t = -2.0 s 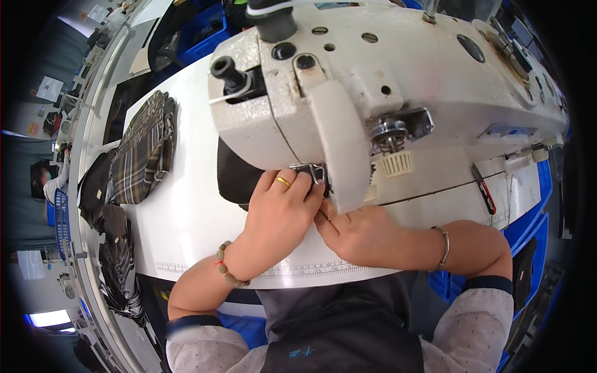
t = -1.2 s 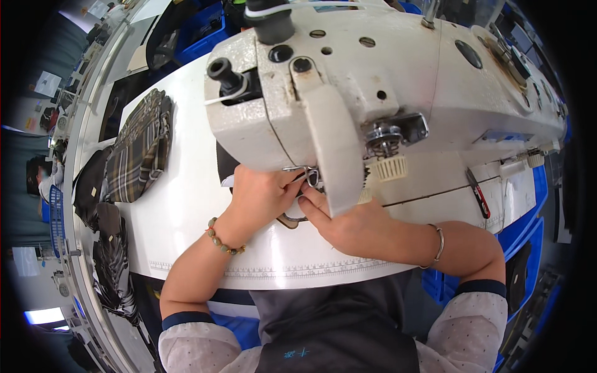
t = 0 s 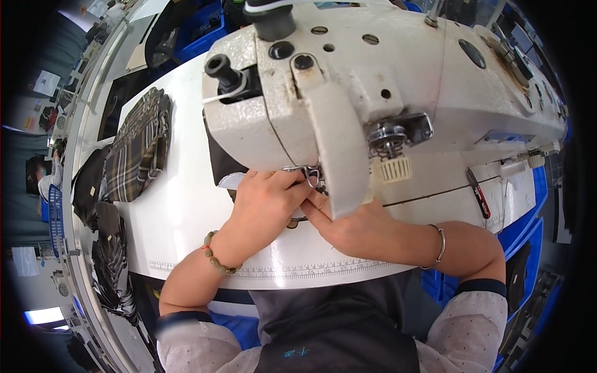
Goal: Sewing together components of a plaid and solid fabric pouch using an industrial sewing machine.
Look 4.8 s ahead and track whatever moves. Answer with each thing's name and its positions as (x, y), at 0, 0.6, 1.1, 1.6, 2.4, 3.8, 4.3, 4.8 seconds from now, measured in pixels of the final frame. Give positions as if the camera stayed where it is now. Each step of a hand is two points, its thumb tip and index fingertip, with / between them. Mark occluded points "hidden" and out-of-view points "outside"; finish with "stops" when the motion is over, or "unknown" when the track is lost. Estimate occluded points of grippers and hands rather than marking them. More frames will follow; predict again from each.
black fabric pouch panel: (224, 160) (222, 159) (221, 165) (218, 187) (232, 183) (286, 266) (286, 271) (281, 266)
left hand: (296, 198)/(310, 183) (300, 188)/(306, 176) (296, 193)/(306, 180) (292, 213)/(304, 197) (299, 209)/(306, 190) (293, 209)/(287, 195) (302, 224)/(302, 210) (299, 224)/(294, 210)
right hand: (323, 218)/(308, 199) (322, 216)/(305, 194) (324, 214)/(308, 190) (327, 231)/(323, 217) (326, 228)/(325, 216) (321, 215)/(324, 200) (321, 223)/(327, 217) (319, 225)/(321, 216)

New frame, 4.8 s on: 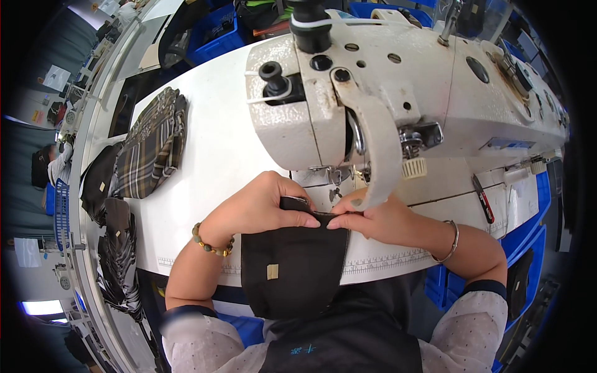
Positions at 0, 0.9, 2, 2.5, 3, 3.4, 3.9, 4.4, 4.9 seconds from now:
black fabric pouch panel: (294, 266) (289, 264) (244, 181) (242, 164) (240, 161) (243, 174) (269, 199) (284, 209) (286, 215)
left hand: (313, 226)/(308, 212) (312, 220)/(315, 211) (312, 173)/(307, 163) (314, 176)/(314, 158) (310, 186)/(317, 175) (314, 187)/(320, 173) (317, 205)/(320, 180) (329, 296)/(320, 244) (315, 289)/(312, 288)
right hand: (332, 227)/(334, 218) (335, 226)/(343, 222) (339, 187)/(329, 173) (349, 198)/(332, 178) (348, 196)/(332, 180) (347, 195)/(336, 182) (349, 194)/(338, 181) (349, 193)/(338, 182) (348, 257)/(346, 251)

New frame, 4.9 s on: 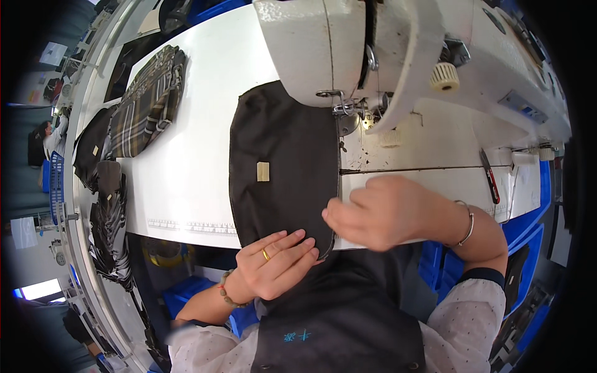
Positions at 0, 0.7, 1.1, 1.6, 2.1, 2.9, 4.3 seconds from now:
black fabric pouch panel: (285, 170) (287, 163) (284, 137) (269, 110) (280, 123) (253, 122) (255, 136)
left hand: (313, 254)/(310, 251) (325, 229)/(335, 204) (323, 194)/(336, 170) (322, 152)/(331, 134) (317, 179)/(328, 164) (320, 153)/(326, 131) (327, 170)/(331, 152)
right hand: (350, 219)/(349, 213) (343, 251)/(348, 239) (345, 215)/(351, 207) (347, 184)/(347, 171) (350, 187)/(343, 173) (352, 175)/(354, 169) (360, 161)/(359, 159)

